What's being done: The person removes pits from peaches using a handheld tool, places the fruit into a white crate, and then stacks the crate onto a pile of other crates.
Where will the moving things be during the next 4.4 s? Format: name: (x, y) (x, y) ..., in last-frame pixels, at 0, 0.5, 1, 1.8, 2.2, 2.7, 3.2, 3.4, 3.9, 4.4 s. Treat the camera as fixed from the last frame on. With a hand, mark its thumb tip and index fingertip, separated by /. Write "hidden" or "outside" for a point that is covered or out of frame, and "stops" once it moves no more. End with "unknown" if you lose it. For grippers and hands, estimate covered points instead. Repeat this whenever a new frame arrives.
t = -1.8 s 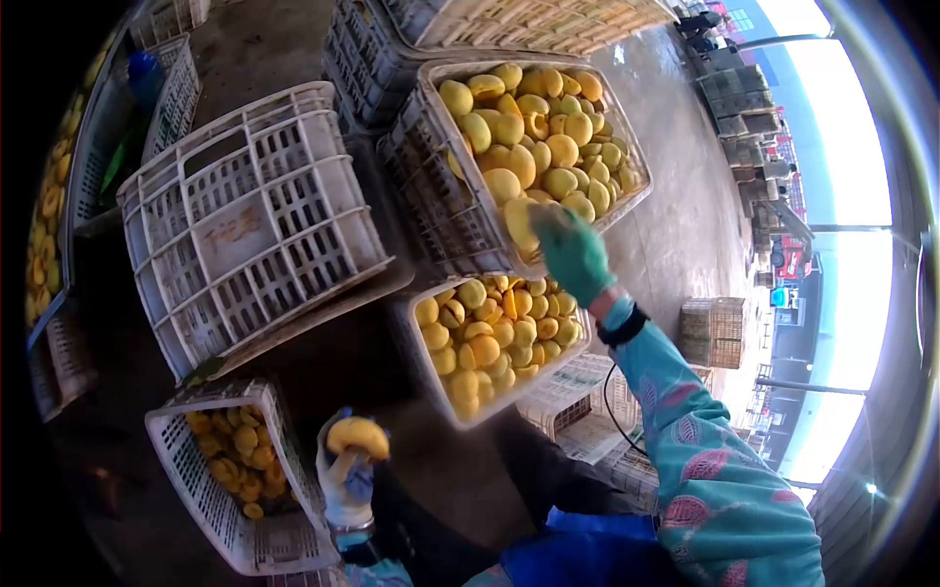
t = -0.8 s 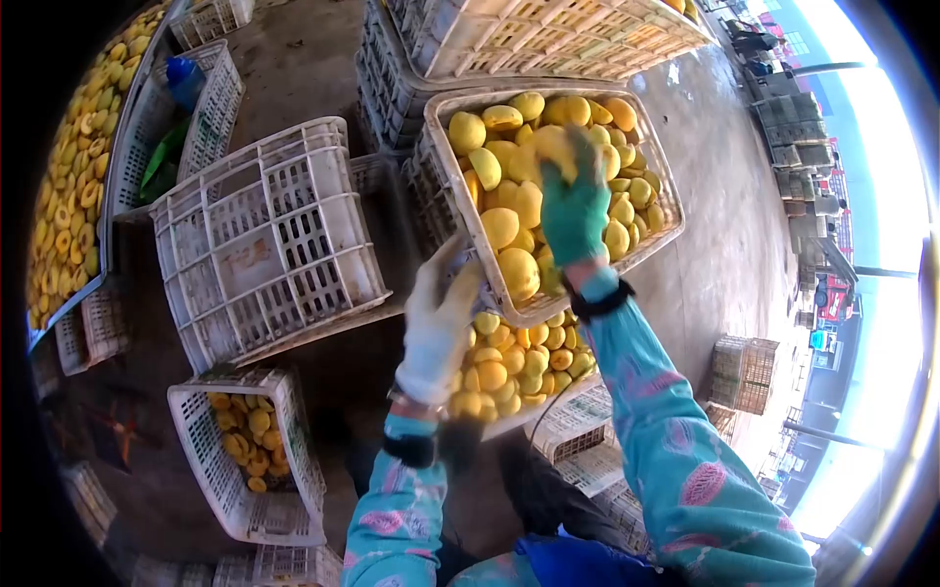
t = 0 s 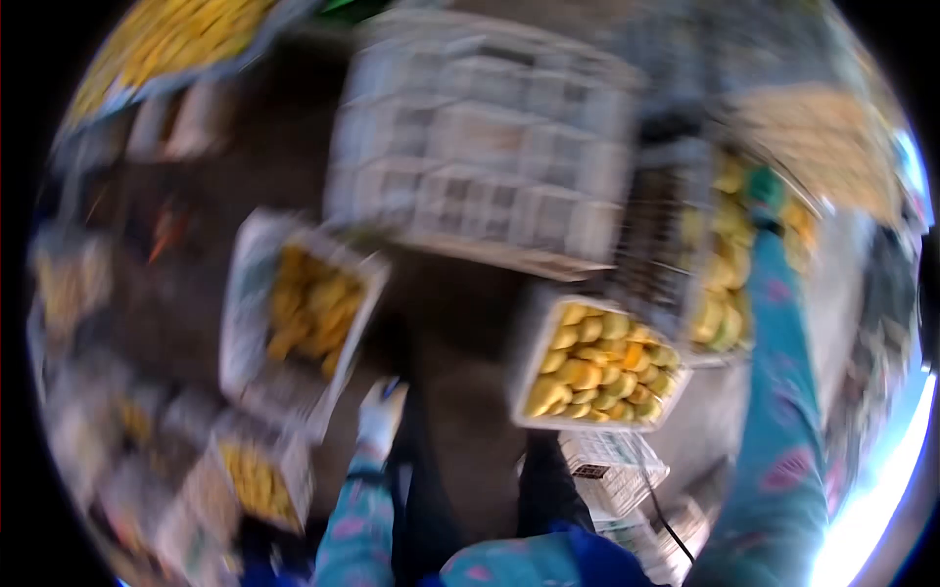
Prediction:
blue-handled pitting tool: (391, 387) hidden hidden (506, 353) hidden hidden hidden hidden hidden hidden
handful of yellow peach halves: hidden hidden (281, 298) (519, 386) (690, 390) hidden hidden hidden hidden hidden
handful of yellow peach halves: hidden hidden (295, 285) (800, 310) hidden hidden hidden hidden hidden hidden
left hand: (402, 385)/(399, 381) (280, 320)/(265, 311) (289, 314)/(280, 296) (492, 390)/(514, 335) (690, 414)/(693, 336) (750, 310)/(763, 285) (755, 324)/(772, 299) (497, 339)/(484, 310) (280, 329)/(285, 341) (289, 306)/(287, 313)
right hand: (735, 182)/(739, 181) (292, 304)/(294, 295) (293, 282)/(300, 268) (801, 319)/(825, 302) (770, 312)/(757, 291) (803, 303)/(823, 295) (785, 294)/(789, 279) (617, 387)/(608, 367) (305, 284)/(306, 276) (294, 278)/(309, 258)

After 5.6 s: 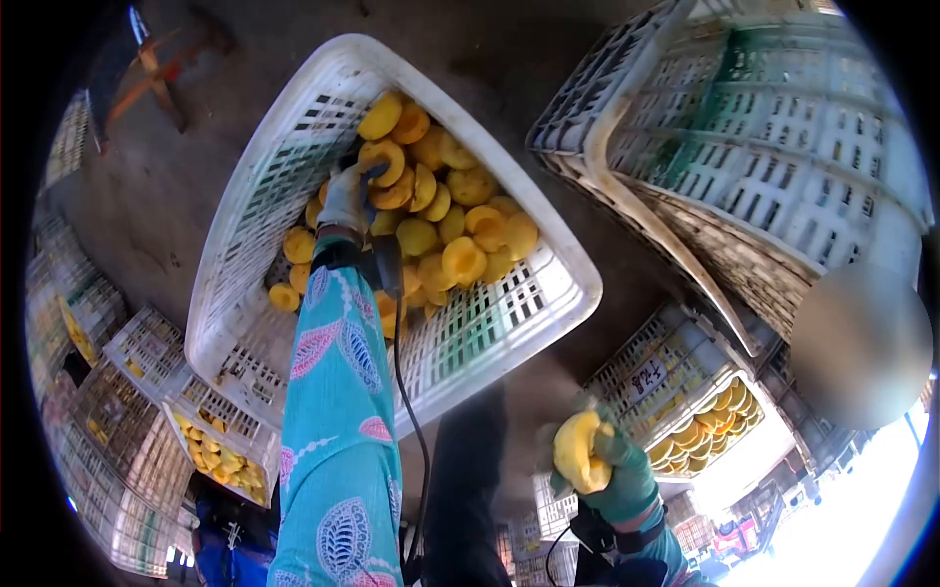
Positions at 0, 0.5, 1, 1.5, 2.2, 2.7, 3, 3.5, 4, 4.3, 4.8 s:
blue-handled pitting tool: hidden hidden hidden (850, 508) hidden hidden hidden hidden (685, 547) (589, 533) hidden
handful of yellow peach halves: (385, 170) (361, 431) (758, 555) (831, 530) (824, 497) (840, 485) (889, 439) hidden hidden hidden hidden
handful of yellow peach halves: (582, 451) (737, 555) (853, 465) (838, 505) hidden hidden hidden hidden hidden hidden hidden
left hand: (370, 150)/(376, 145) (344, 441)/(366, 392) (772, 566)/(776, 511) (837, 532)/(850, 496) (839, 491)/(835, 476) (857, 473)/(852, 468) (889, 440)/(899, 432) unknown
right hand: (610, 431)/(579, 406) (747, 559)/(741, 524) (852, 457)/(860, 457) (843, 509)/(842, 491) (843, 444)/(839, 442) (870, 453)/(871, 446) (889, 435)/(894, 440) (892, 409)/(891, 402) (887, 425)/(885, 418) unknown

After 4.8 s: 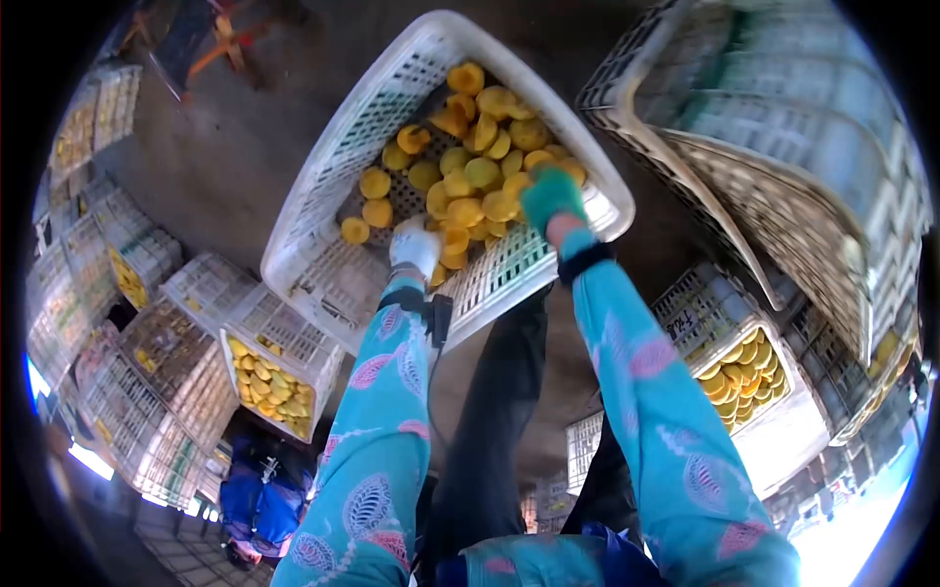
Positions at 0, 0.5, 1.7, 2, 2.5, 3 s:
white crate partly filled with peach halves: (445, 183) (445, 183) (403, 198) (421, 198) (413, 215) hidden
empty white crate: (587, 448) hidden hidden hidden (619, 458) hidden
blue-handled pitting tool: hidden hidden (329, 324) (301, 329) (316, 361) hidden
left hand: (442, 224)/(429, 212) (442, 207)/(426, 182) (312, 295)/(311, 294) (280, 298)/(292, 304) (328, 320)/(333, 335) unknown
right hand: (518, 179)/(528, 171) (467, 174)/(469, 169) (548, 108)/(587, 68) (658, 324)/(661, 305) (654, 495)/(653, 496) unknown

